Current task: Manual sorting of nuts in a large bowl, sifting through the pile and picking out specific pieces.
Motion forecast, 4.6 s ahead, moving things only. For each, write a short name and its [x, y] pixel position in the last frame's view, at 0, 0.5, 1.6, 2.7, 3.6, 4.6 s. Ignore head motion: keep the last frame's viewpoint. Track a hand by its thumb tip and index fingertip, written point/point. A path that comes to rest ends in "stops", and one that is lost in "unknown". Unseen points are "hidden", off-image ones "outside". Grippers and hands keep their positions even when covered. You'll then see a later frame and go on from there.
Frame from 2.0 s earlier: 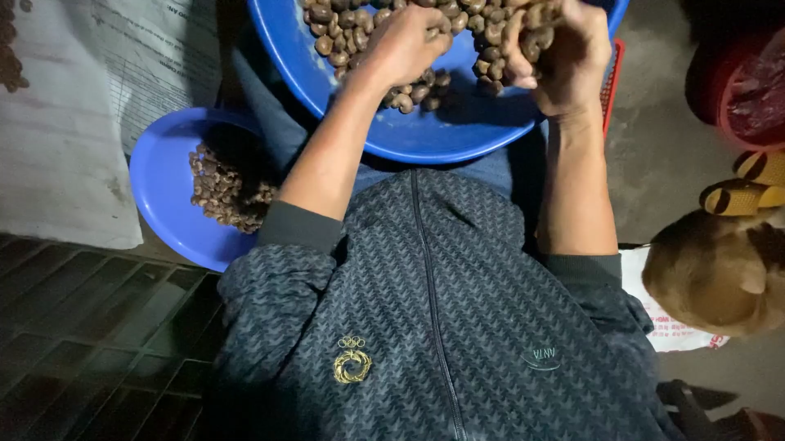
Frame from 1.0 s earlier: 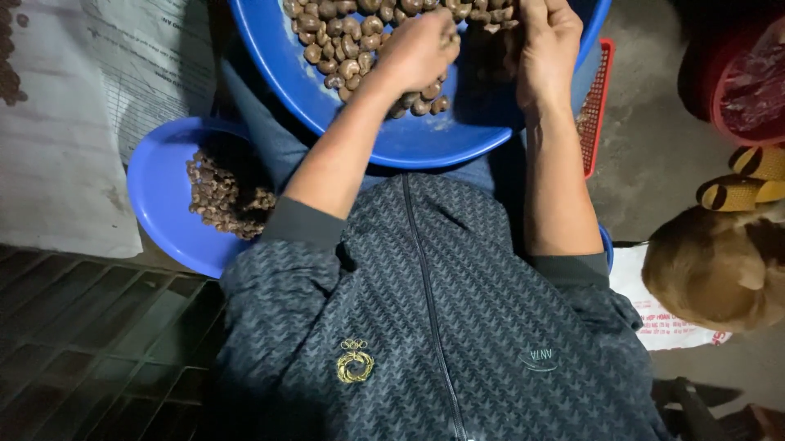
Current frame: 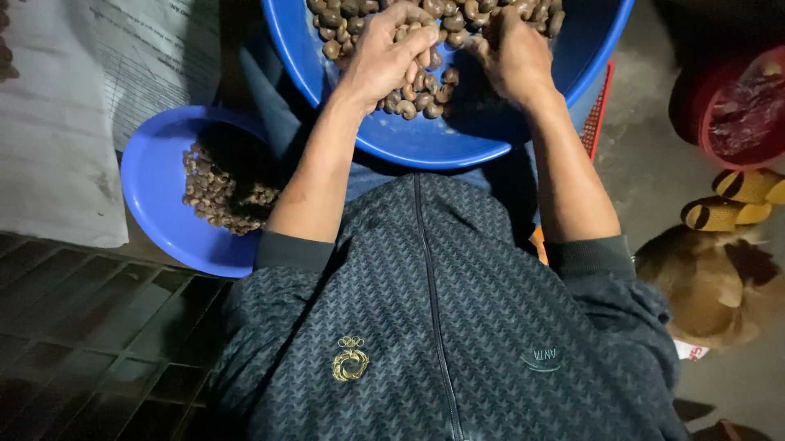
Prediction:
handful of brown cashew nuts: [466, 58] [434, 63] [491, 93] hidden hidden hidden
left hand: [433, 33]/[437, 29] [432, 27]/[438, 6] [409, 37]/[425, 15] [448, 76]/[451, 80] [452, 85]/[451, 89] [453, 49]/[452, 55]
right hand: [483, 46]/[497, 29] [459, 32]/[428, 33] [512, 44]/[477, 57] [574, 219]/[590, 218] [502, 87]/[504, 81] [466, 102]/[483, 42]

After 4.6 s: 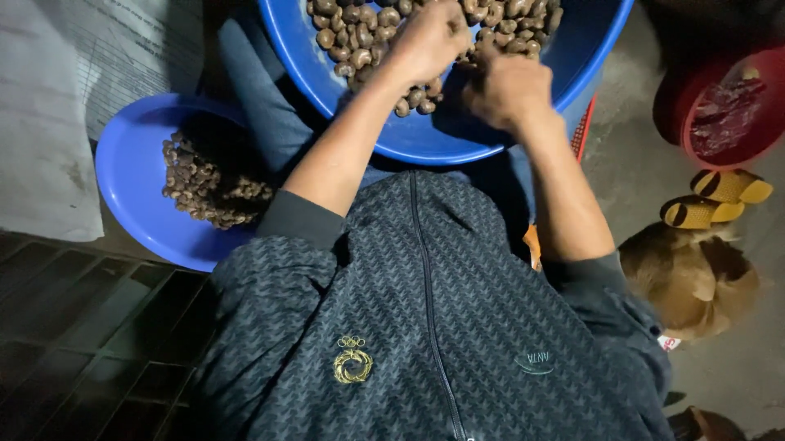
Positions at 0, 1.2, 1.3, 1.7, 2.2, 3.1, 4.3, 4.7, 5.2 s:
handful of brown cashew nuts: hidden hidden hidden [580, 21] hidden hidden [526, 46] [642, 101] [617, 113]
left hand: [461, 37]/[460, 43] outside/[466, 24] [465, 26]/[467, 39] [478, 68]/[479, 47] [467, 13]/[479, 19] [454, 39]/[461, 34] [519, 19]/outside [485, 76]/[493, 66] [481, 94]/[484, 89]
right hand: [469, 94]/[490, 34] [496, 78]/[506, 58] [495, 65]/[510, 48] outside/[583, 12] [537, 5]/[528, 16] [492, 77]/[504, 68] [552, 6]/[529, 10] [695, 69]/[666, 74] [665, 77]/[624, 91]

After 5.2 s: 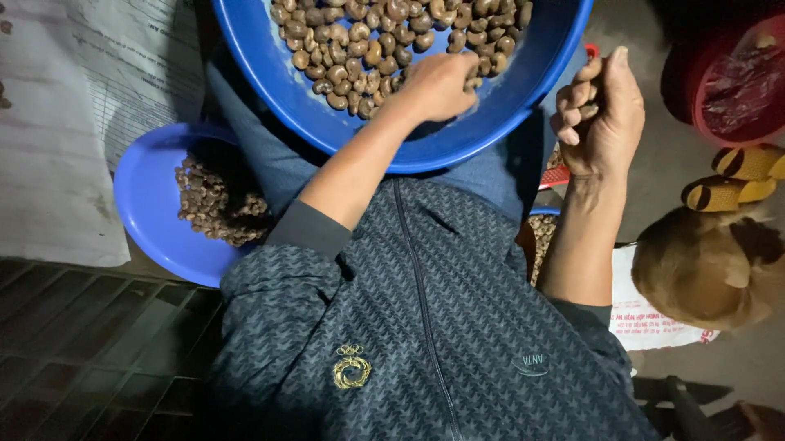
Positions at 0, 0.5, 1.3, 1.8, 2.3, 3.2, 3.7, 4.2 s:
handful of brown cashew nuts: [587, 98] [568, 71] [533, 23] [615, 29] [621, 29] [613, 25] [517, 19] hidden
left hand: [460, 91]/[463, 86] [416, 1]/[424, 16] [424, 29]/[436, 19] [442, 16]/outside [465, 69]/[479, 57] [478, 61]/[483, 48] [424, 55]/[421, 42] [417, 55]/[414, 37]
right hand: [630, 56]/[591, 75] [473, 45]/[484, 36] outside/[542, 11] [667, 0]/[629, 15] [675, 5]/[639, 7] [664, 2]/[619, 8] [493, 10]/[490, 17] [488, 36]/[491, 28]

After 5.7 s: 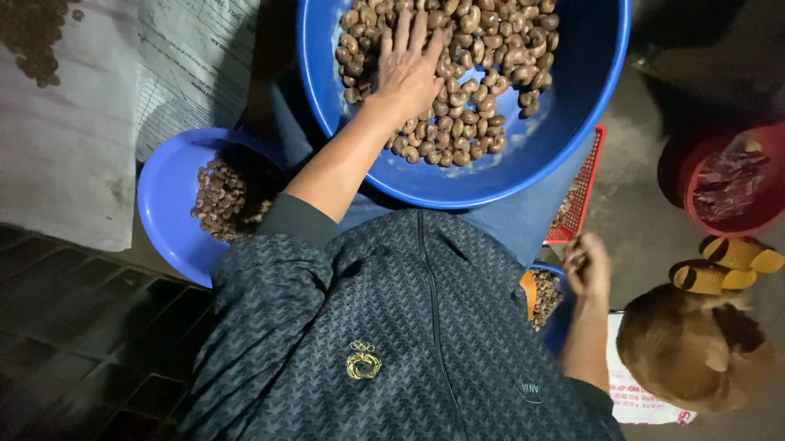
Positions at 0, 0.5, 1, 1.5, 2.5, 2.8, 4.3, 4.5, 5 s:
left hand: [437, 79]/[439, 27] [443, 84]/[442, 68] [442, 111]/[467, 72] [438, 130]/[438, 119] [481, 62]/[497, 52] [463, 42]/[471, 40] [520, 73]/[523, 53] [530, 63]/[523, 66] [483, 21]/[492, 30]
right hand: [585, 234]/[581, 235] [526, 295]/[541, 291] [612, 162]/[637, 145] [496, 115]/[517, 61] [490, 134]/[493, 124] [532, 90]/[536, 57] [658, 84]/[623, 100] [593, 74]/[595, 66] [555, 44]/[564, 20]

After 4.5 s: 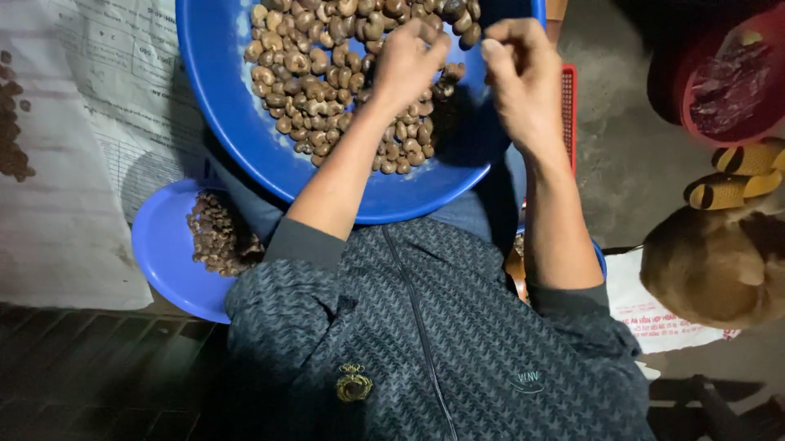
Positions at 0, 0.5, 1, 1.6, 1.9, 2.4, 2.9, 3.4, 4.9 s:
handful of brown cashew nuts: hidden hidden hidden hidden hidden [447, 89] [461, 43] hidden [471, 80]
left hand: [443, 42]/[438, 48] [369, 23]/[382, 28] [412, 18]/outside [385, 38]/[388, 39] [369, 39]/[372, 40] [396, 19]/outside [395, 50]/[400, 35] [375, 10]/[380, 4] [431, 19]/[417, 25]
right hand: [490, 47]/[490, 36] [463, 15]/outside [428, 106]/[429, 103] [464, 34]/[485, 18] [474, 29]/[487, 23] [430, 52]/[431, 62] outside/[454, 15] [446, 21]/outside [493, 47]/[470, 46]

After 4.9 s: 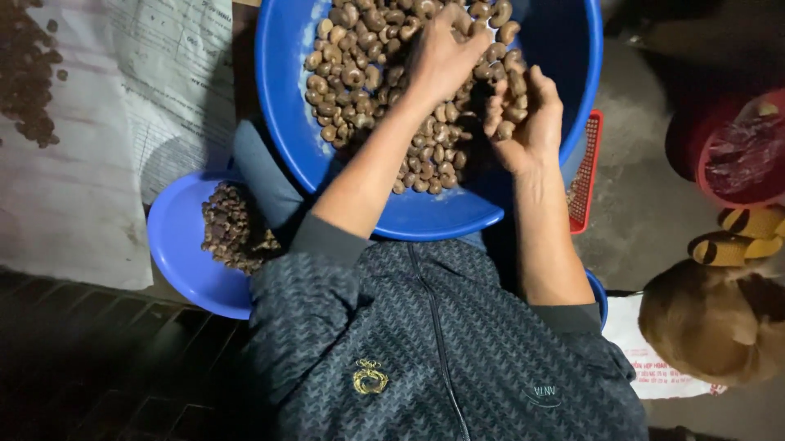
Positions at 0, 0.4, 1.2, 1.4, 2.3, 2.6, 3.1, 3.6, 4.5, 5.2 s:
handful of brown cashew nuts: [513, 98] [480, 111] [599, 202] [585, 228] hidden hidden hidden hidden hidden hidden
left hand: [484, 36]/[469, 40] [485, 136]/[483, 103] [428, 112]/[423, 51] [435, 129]/[440, 75] [494, 116]/[503, 109] [493, 129]/[496, 122] [409, 85]/[430, 77] [390, 71]/[405, 59] [404, 65]/[396, 38] [451, 54]/[456, 50]
right hand: [539, 71]/[517, 67] [491, 84]/[464, 87] [632, 177]/[605, 175] [606, 210]/[589, 208] [577, 220]/[583, 214] [589, 151]/[592, 132] [450, 113]/[460, 63] [469, 137]/[483, 116] [481, 45]/[477, 18] [493, 127]/[506, 109]

